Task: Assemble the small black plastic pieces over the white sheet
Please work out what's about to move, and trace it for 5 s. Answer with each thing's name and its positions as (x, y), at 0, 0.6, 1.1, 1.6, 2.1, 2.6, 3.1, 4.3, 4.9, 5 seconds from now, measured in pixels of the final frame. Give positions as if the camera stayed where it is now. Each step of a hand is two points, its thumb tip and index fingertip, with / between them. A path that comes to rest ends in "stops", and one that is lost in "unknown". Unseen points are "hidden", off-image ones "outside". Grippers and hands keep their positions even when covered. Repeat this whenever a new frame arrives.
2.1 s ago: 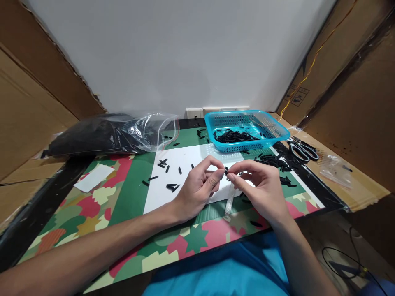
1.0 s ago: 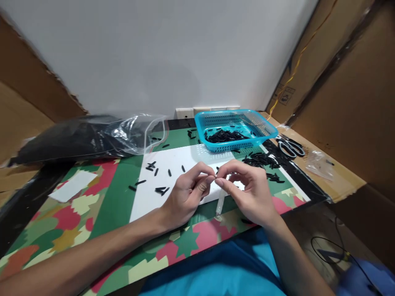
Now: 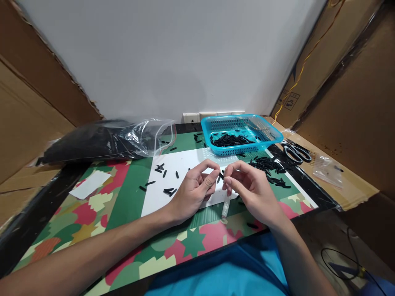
left hand: (219, 172)/(219, 176) (220, 176)/(219, 180) (222, 176)/(218, 180) (223, 179)/(221, 184) (217, 171)/(215, 177) (216, 172)/(216, 175) (214, 171)/(214, 173) (215, 171)/(216, 174) (213, 169)/(215, 173) (211, 168)/(214, 172)
right hand: (224, 178)/(226, 180) (220, 179)/(221, 179) (222, 178)/(223, 180) (221, 178)/(224, 185) (222, 177)/(226, 178) (218, 184)/(225, 177) (224, 178)/(227, 179) (220, 183)/(220, 178) (238, 158)/(238, 160) (242, 143)/(242, 140)

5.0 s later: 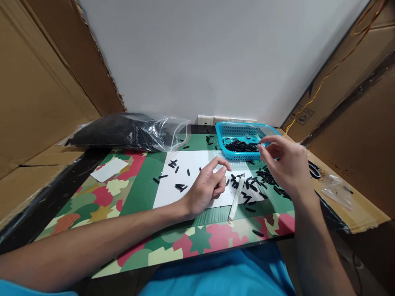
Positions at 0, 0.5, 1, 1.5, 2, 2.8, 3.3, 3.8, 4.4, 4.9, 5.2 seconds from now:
small black plastic piece: hidden (219, 195) (220, 194) (239, 179) (238, 179) (239, 179) (239, 179) (239, 179) (237, 178) hidden hidden
left hand: (229, 168)/(229, 172) (221, 158)/(231, 164) (227, 164)/(236, 169) (238, 176)/(233, 191) (236, 176)/(230, 191) (236, 173)/(233, 184) (236, 174)/(232, 184) (237, 174)/(231, 184) (234, 173)/(231, 181) (229, 167)/(233, 181) (224, 164)/(237, 170)
right hand: (259, 149)/(258, 147) (221, 203)/(216, 198) (228, 196)/(221, 196) (244, 183)/(243, 183) (245, 182)/(241, 183) (244, 181)/(243, 182) (247, 181)/(244, 182) (247, 181)/(244, 182) (245, 183)/(242, 184) (257, 147)/(259, 137) (227, 196)/(223, 199)

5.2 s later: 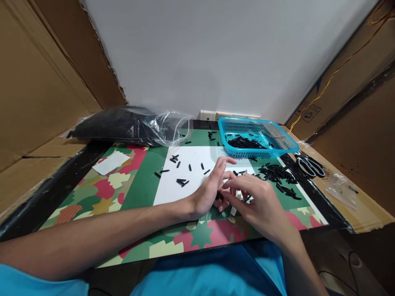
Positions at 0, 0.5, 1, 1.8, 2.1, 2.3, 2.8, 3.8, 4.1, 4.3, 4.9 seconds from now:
small black plastic piece: hidden hidden (245, 172) (240, 173) (240, 172) (240, 172) (239, 172) (238, 174) stops
handful of small black plastic pieces: (219, 196) hidden hidden (223, 191) (224, 190) (224, 189) (224, 189) hidden hidden hidden hidden
left hand: (225, 159)/(238, 165) (227, 160)/(241, 169) (242, 173)/(239, 184) (238, 168)/(234, 181) (237, 169)/(233, 180) (237, 168)/(233, 179) (237, 167)/(233, 180) (237, 170)/(230, 186) (238, 171)/(230, 188) stops
right hand: (227, 192)/(223, 194) (225, 194)/(218, 195) (250, 172)/(248, 174) (245, 173)/(243, 175) (245, 173)/(243, 175) (245, 172)/(242, 175) (246, 174)/(242, 176) (241, 173)/(241, 179) (238, 175)/(240, 188) (240, 175)/(240, 190) (237, 180)/(241, 193)

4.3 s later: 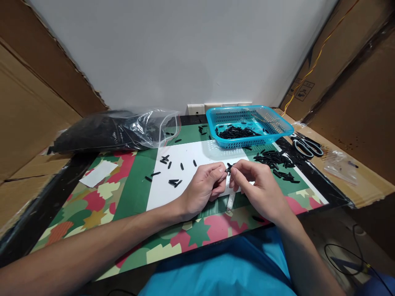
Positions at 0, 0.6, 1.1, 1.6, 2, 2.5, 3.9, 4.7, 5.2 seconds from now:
left hand: (228, 166)/(221, 185) (229, 168)/(221, 186) (230, 168)/(223, 188) (232, 169)/(223, 189) (231, 169)/(223, 189) (231, 168)/(224, 188) (228, 164)/(227, 177) (219, 158)/(233, 162) (226, 162)/(229, 172)
right hand: (230, 170)/(232, 185) (228, 175)/(234, 188) (230, 176)/(232, 189) (230, 177)/(233, 190) (231, 177)/(233, 190) (230, 173)/(233, 190) (250, 164)/(253, 179) (215, 191)/(215, 194) (236, 167)/(236, 172)

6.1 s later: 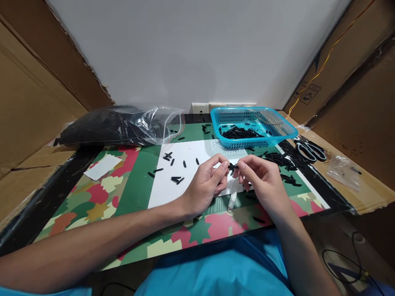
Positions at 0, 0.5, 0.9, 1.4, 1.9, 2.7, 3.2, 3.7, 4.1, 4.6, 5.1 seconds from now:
left hand: (231, 163)/(228, 174) (229, 161)/(226, 173) (228, 161)/(227, 172) (228, 163)/(229, 174) (228, 162)/(228, 174) (224, 159)/(228, 173) (218, 155)/(227, 167) (219, 158)/(230, 171) (232, 166)/(229, 179) (228, 164)/(226, 176) (229, 163)/(225, 178)
right hand: (238, 163)/(237, 174) (235, 165)/(234, 173) (236, 166)/(234, 173) (236, 165)/(231, 173) (235, 165)/(233, 180) (259, 132)/(261, 149) (216, 188)/(212, 192) (217, 190)/(211, 195) (238, 167)/(238, 172) stops

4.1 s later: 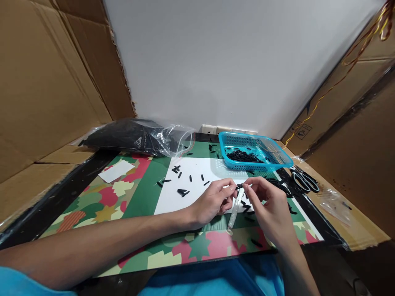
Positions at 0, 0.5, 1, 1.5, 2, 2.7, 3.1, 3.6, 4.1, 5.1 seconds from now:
left hand: (238, 184)/(235, 196) (236, 181)/(232, 192) (236, 181)/(231, 194) (236, 181)/(231, 193) (235, 179)/(233, 192) (235, 179)/(232, 193) (235, 180)/(232, 191) (235, 180)/(233, 191) (235, 180)/(233, 191) (217, 164)/(230, 175)
right hand: (244, 186)/(243, 190) (243, 187)/(241, 188) (243, 186)/(241, 189) (242, 186)/(240, 191) (243, 185)/(241, 188) (243, 186)/(240, 187) (244, 184)/(240, 187) (244, 185)/(241, 186) (244, 185)/(241, 187) (218, 199)/(214, 201)

